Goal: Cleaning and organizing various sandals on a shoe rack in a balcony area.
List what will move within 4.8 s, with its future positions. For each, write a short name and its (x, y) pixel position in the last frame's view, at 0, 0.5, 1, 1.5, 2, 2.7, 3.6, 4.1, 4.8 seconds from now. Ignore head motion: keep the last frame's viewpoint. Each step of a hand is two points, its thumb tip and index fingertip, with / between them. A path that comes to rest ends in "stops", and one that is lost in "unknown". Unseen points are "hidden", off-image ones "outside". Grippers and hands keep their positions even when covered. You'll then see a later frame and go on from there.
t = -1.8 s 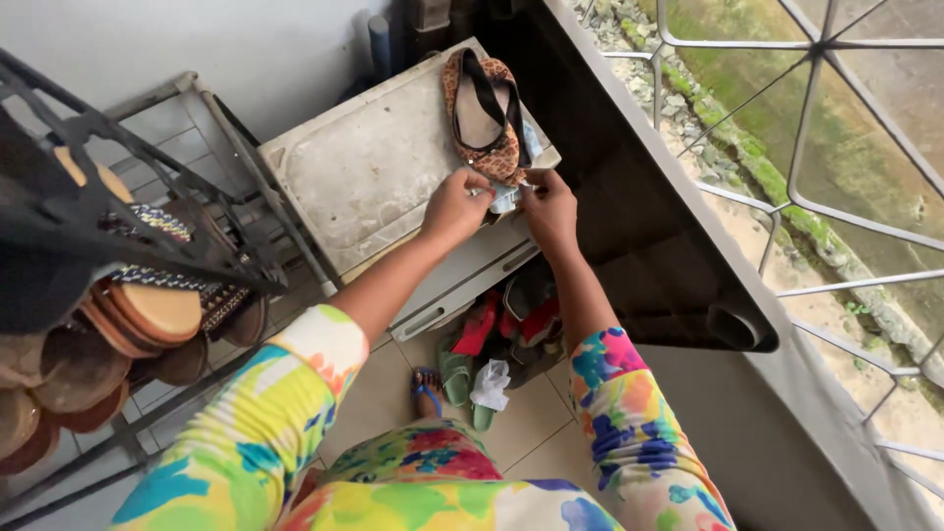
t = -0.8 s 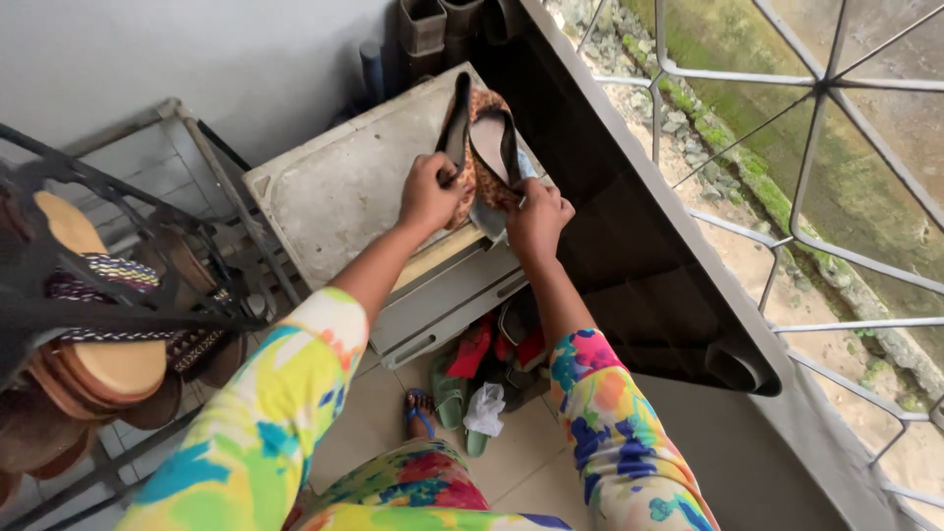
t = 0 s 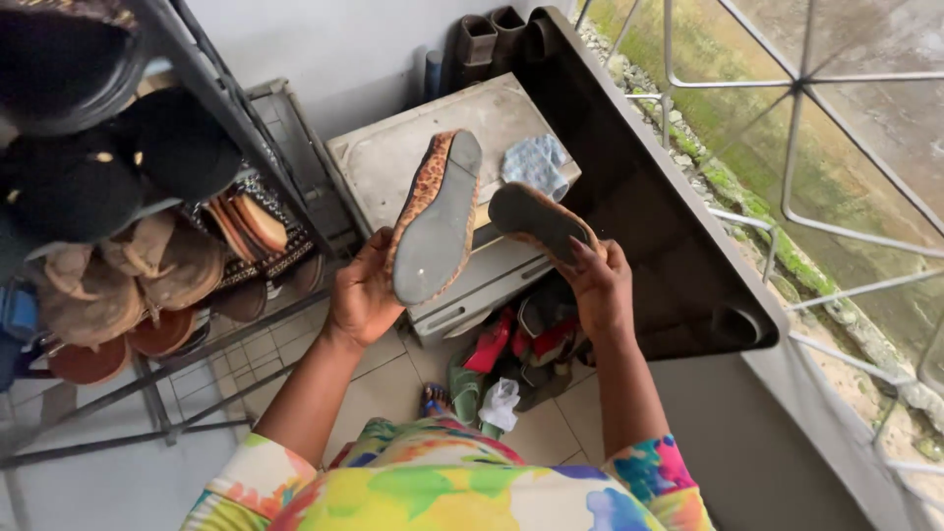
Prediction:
leopard-print flat shoe: (437, 218) (384, 386) outside outside outside outside outside outside outside
leopard-print flat shoe: (543, 226) (566, 404) outside outside outside outside outside outside outside
left hand: (376, 239)/(396, 233) (340, 416)/(344, 386) outside outside outside outside outside outside outside
right hand: (583, 246)/(588, 248) (706, 423)/(665, 406) outside outside outside outside outside outside outside

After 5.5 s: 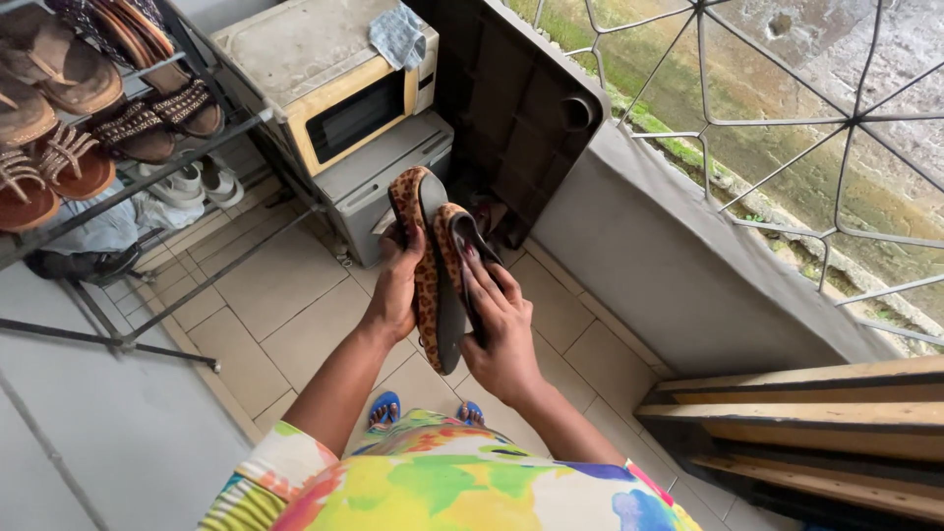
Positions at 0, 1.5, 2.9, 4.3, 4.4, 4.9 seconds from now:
leopard-print flat shoe: (429, 270) (449, 274) (444, 264) (447, 266) stops
leopard-print flat shoe: (469, 273) (494, 243) (480, 260) (482, 239) (491, 241) (535, 253)
left hand: (413, 227)/(425, 217) (433, 224)/(460, 219) (430, 213)/(463, 210) (441, 215)/(460, 206) (443, 218)/(453, 205) (431, 211)/(466, 212)
right hand: (470, 339)/(461, 265) (495, 287)/(491, 230) (467, 273)/(470, 236) (469, 257)/(472, 218) (475, 254)/(478, 217) (528, 231)/(530, 216)

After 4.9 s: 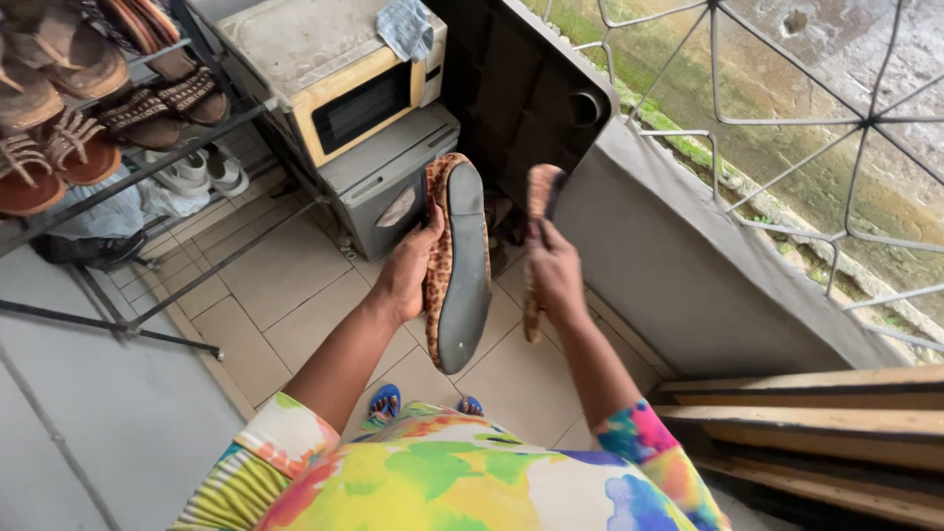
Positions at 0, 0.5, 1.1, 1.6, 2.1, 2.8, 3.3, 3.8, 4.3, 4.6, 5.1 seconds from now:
leopard-print flat shoe: (457, 263) (449, 246) (448, 242) (446, 241) (446, 241) (457, 241) (463, 244) (462, 263) (452, 239) (470, 254) (472, 242)
leopard-print flat shoe: (540, 251) (495, 234) (512, 256) (509, 256) (501, 246) (493, 230) (498, 251) (495, 252) (482, 251) (516, 227) (517, 226)
left hand: (436, 207)/(471, 209) (433, 193)/(459, 188) (418, 180)/(451, 179) (415, 174)/(454, 176) (435, 190)/(437, 194) (445, 199)/(462, 199) (448, 207)/(463, 208) (457, 233)/(463, 234) (433, 247)/(437, 239) (440, 249)/(443, 246) (438, 250)/(442, 245)
right hand: (533, 229)/(536, 213) (488, 253)/(499, 211) (523, 247)/(511, 233) (524, 254)/(512, 230) (506, 261)/(504, 239) (484, 230)/(491, 236) (513, 224)/(510, 238) (510, 243)/(507, 249) (486, 293)/(489, 258) (504, 255)/(505, 237) (508, 255)/(507, 238)

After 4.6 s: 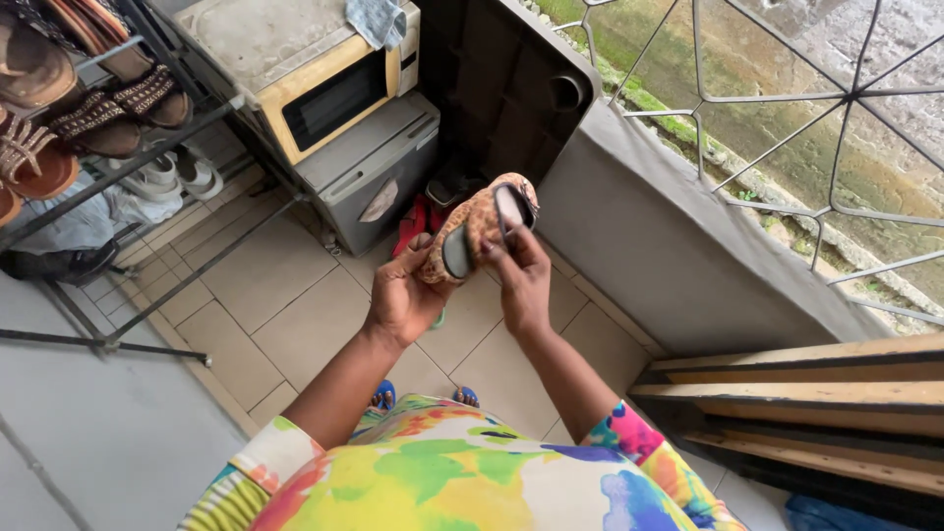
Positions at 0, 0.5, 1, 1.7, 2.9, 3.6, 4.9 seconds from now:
leopard-print flat shoe: (454, 248) (457, 236) (462, 223) (451, 233) (458, 264) (450, 268) (422, 272)
leopard-print flat shoe: (501, 218) (503, 217) (527, 216) (490, 226) (488, 257) (474, 262) (457, 285)
left hand: (424, 244)/(427, 241) (423, 245)/(426, 240) (402, 249)/(400, 253) (410, 266)/(411, 259) (466, 230)/(434, 221) (446, 223)/(458, 210) (421, 217)/(456, 207)
right hand: (489, 248)/(490, 229) (495, 247)/(493, 230) (526, 245)/(524, 218) (514, 228)/(507, 216) (491, 264)/(505, 255) (472, 271)/(479, 237) (444, 322)/(439, 290)

